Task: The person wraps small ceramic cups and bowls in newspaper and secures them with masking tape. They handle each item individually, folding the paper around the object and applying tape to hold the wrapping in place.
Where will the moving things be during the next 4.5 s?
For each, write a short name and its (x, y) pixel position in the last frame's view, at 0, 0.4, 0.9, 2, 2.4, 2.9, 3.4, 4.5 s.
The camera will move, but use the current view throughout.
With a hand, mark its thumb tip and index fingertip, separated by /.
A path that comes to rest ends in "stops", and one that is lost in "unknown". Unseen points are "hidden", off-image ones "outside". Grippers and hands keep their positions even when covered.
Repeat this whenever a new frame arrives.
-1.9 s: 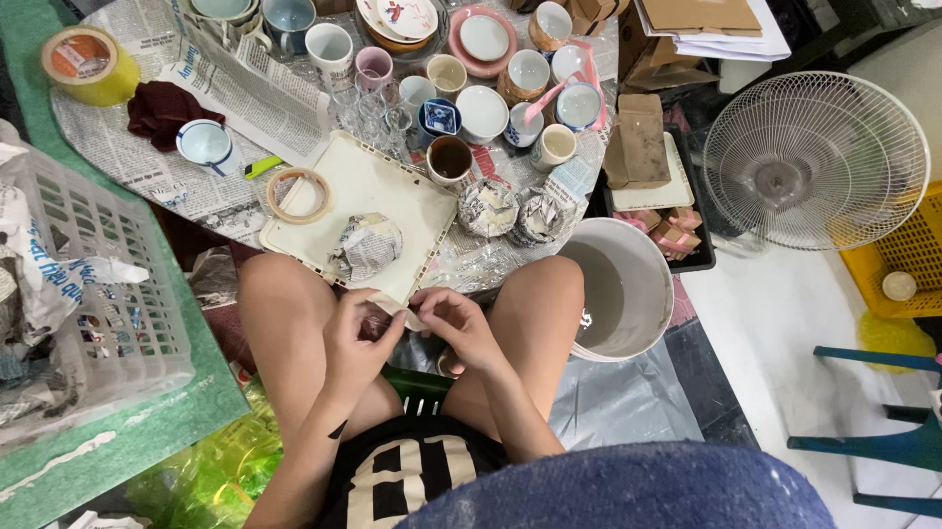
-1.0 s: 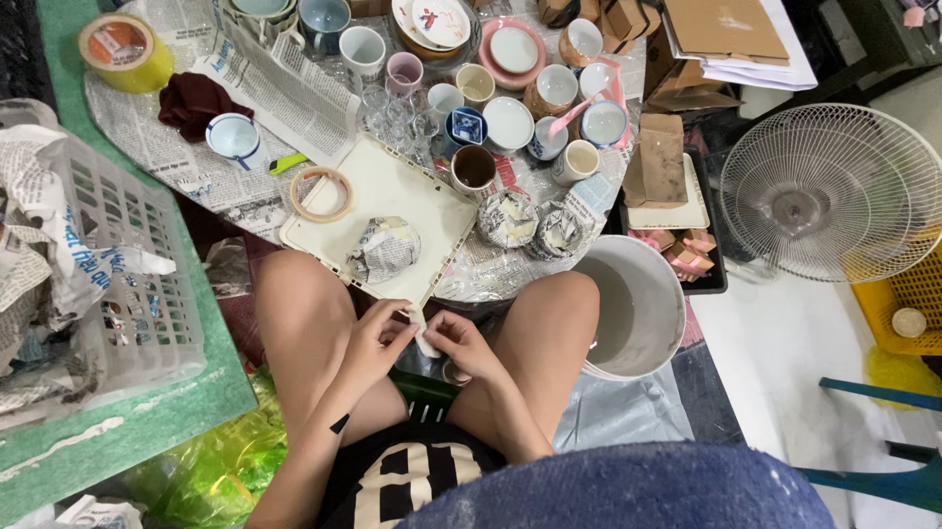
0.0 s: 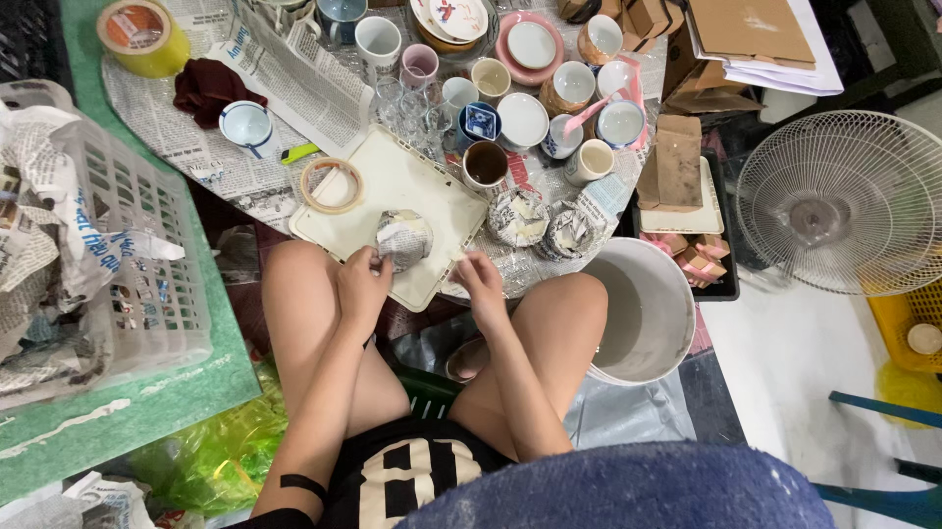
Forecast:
newspaper-wrapped cup: (403, 238) (403, 244) (394, 254) (412, 235) (418, 236) (420, 238) (425, 238) (427, 264)
strip of masking tape: (453, 269) (410, 229) (408, 228) (419, 223) (422, 224) (420, 227) (429, 227) (454, 293)
left hand: (390, 257)/(379, 258) (397, 273)/(386, 271) (406, 282)/(377, 249) (394, 267)/(400, 252) (409, 257)/(416, 237) (417, 255)/(414, 238) (410, 266)/(416, 217) (447, 283)/(405, 242)
right hand: (461, 262)/(458, 260) (389, 248)/(412, 212) (389, 246)/(412, 211) (425, 239)/(434, 197) (428, 243)/(441, 202) (421, 266)/(440, 221) (416, 265)/(444, 213) (467, 282)/(455, 301)

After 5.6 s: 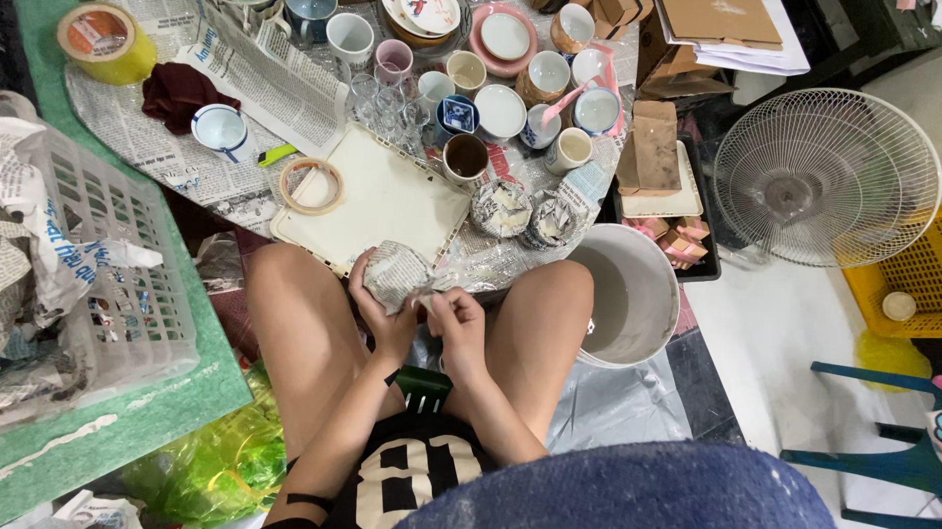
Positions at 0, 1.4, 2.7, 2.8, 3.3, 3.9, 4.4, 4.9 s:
newspaper-wrapped cup: (396, 275) (384, 272) (419, 286) (417, 284) (392, 274) (425, 275) (434, 274) (429, 282)
strip of masking tape: (419, 294) (401, 284) (422, 292) (419, 290) hidden hidden hidden hidden
left hand: (420, 288)/(365, 258) (393, 288)/(345, 252) (397, 280)/(401, 253) (387, 274)/(400, 251) (349, 261)/(405, 247) (415, 272)/(404, 241) (423, 276)/(411, 239) (421, 281)/(422, 256)
right hand: (436, 300)/(438, 314) (417, 313)/(423, 318) (406, 316)/(413, 267) (400, 316)/(409, 265) (412, 302)/(441, 238) (438, 280)/(448, 238) (442, 278)/(447, 244) (439, 285)/(436, 255)

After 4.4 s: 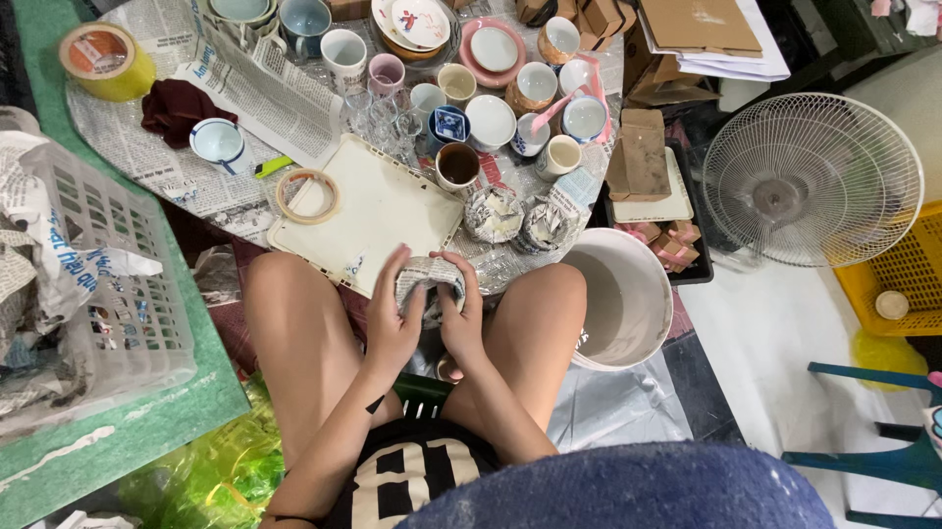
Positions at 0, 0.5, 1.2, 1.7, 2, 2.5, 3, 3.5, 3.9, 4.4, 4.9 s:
newspaper-wrapped cup: (430, 284) (426, 292) (454, 303) (473, 313) (477, 317) (461, 320) (573, 224) (546, 168) (554, 173) (551, 173) (537, 169)
cream ceramic cup: (561, 157) (561, 157) (561, 157) (561, 157) (561, 157) (561, 157) (561, 157) (561, 157) (561, 157) (561, 157) (590, 160)
left hand: (419, 285)/(407, 249) (416, 290)/(417, 265) (395, 276)/(430, 257) (423, 301)/(443, 271) (412, 309)/(440, 281) (398, 308)/(437, 291) (370, 248)/(377, 238) (375, 242)/(384, 239) (380, 243)/(388, 241) stops
right hand: (438, 287)/(442, 254) (435, 294)/(432, 265) (483, 296)/(461, 269) (493, 304)/(478, 275) (505, 317)/(482, 288) (487, 308)/(469, 277) (564, 235)/(570, 218) (547, 170)/(552, 151) (554, 179)/(567, 169) (561, 174)/(562, 162) (578, 177)/(580, 166)

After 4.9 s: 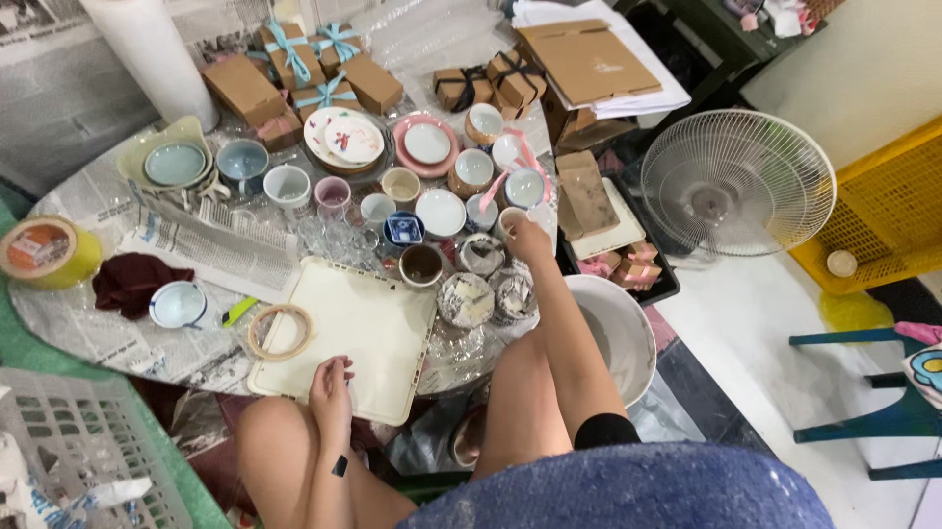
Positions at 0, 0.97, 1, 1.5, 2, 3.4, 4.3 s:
cream ceramic cup: (512, 223) (511, 213) (512, 212) (382, 361) (348, 369) hidden (331, 384)
thin roll of masking tape: (278, 332) (278, 332) (278, 332) (278, 332) (278, 332) (324, 383) (355, 431)
left hand: (337, 363)/(344, 359) (379, 371)/(364, 343) (379, 372)/(364, 344) (338, 386)/(349, 366) (345, 363)/(338, 343) (361, 400)/(344, 385) (374, 432)/(351, 401)
right hand: (509, 236)/(507, 225) (515, 236)/(511, 226) (515, 235)/(512, 225) (413, 368)/(403, 365) (383, 374)/(369, 367) (367, 381)/(362, 361) (393, 380)/(393, 376)

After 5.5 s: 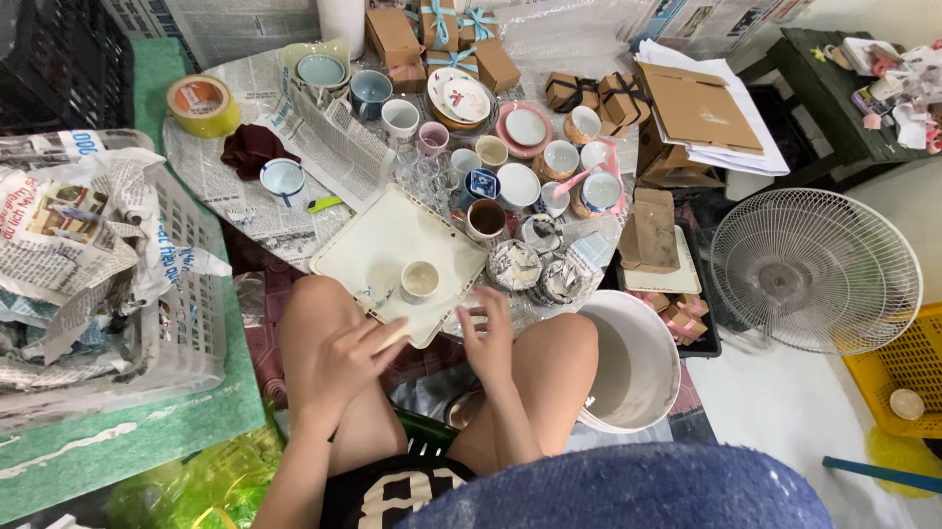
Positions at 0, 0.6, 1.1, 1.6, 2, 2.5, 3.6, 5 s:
thin roll of masking tape: (386, 338) (361, 224) (366, 238) (366, 238) (366, 238) (371, 238) (359, 240) (359, 240)
newspaper sheet with blue headline: (330, 145) (330, 145) (330, 145) (330, 145) (330, 145) (330, 145) (418, 196) (427, 284)
left hand: (400, 339)/(400, 317) (362, 251)/(374, 234) (401, 302)/(401, 263) (416, 312)/(410, 269) (417, 313)/(418, 270) (388, 268)/(388, 254) (421, 305)/(414, 291) (430, 315)/(431, 275)
right hand: (459, 313)/(475, 298) (464, 341)/(466, 336) (440, 319)/(444, 292) (430, 313)/(426, 303) (431, 312)/(434, 303) (468, 309)/(479, 278) (514, 281)/(514, 276) (457, 307)/(458, 303)

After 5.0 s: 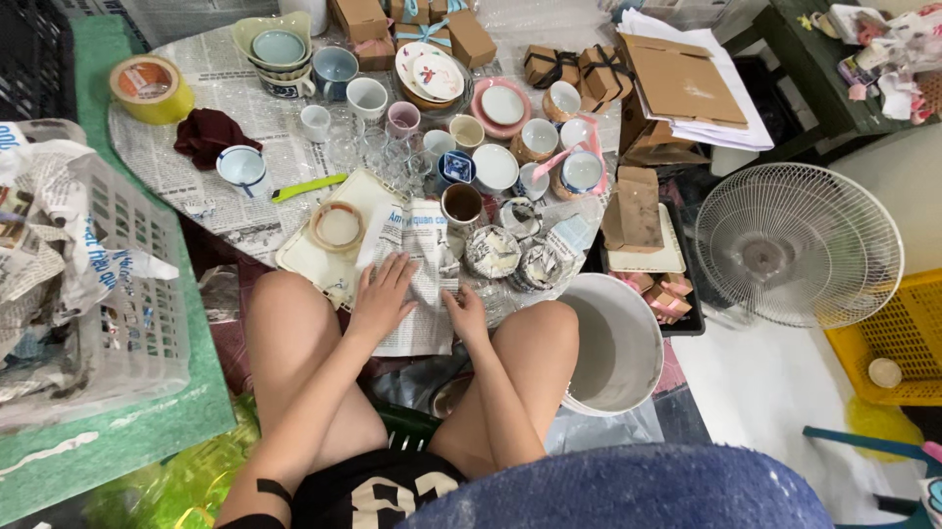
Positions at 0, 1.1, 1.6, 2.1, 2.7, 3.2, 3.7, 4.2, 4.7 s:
cream ceramic cup: hidden hidden hidden hidden hidden (437, 292) (439, 295) (419, 300) (428, 295)
newspaper sheet with blue headline: (408, 275) (409, 283) (415, 290) (388, 288) (413, 321) (347, 270) (360, 250) (369, 242) (315, 221)
left hand: (415, 303)/(414, 261) (421, 291)/(394, 233) (420, 281)/(395, 236) (368, 274)/(394, 274) (384, 283)/(398, 289) (326, 325)/(362, 299) (377, 293)/(376, 289) (382, 297)/(380, 285) (348, 270)/(350, 264)
right hand: (443, 292)/(445, 287) (444, 292)/(464, 272) (448, 294)/(462, 279) (428, 301)/(431, 282) (421, 315)/(425, 293) (428, 301)/(438, 288) (423, 310)/(452, 287) (408, 324)/(432, 281) (415, 316)/(443, 282)

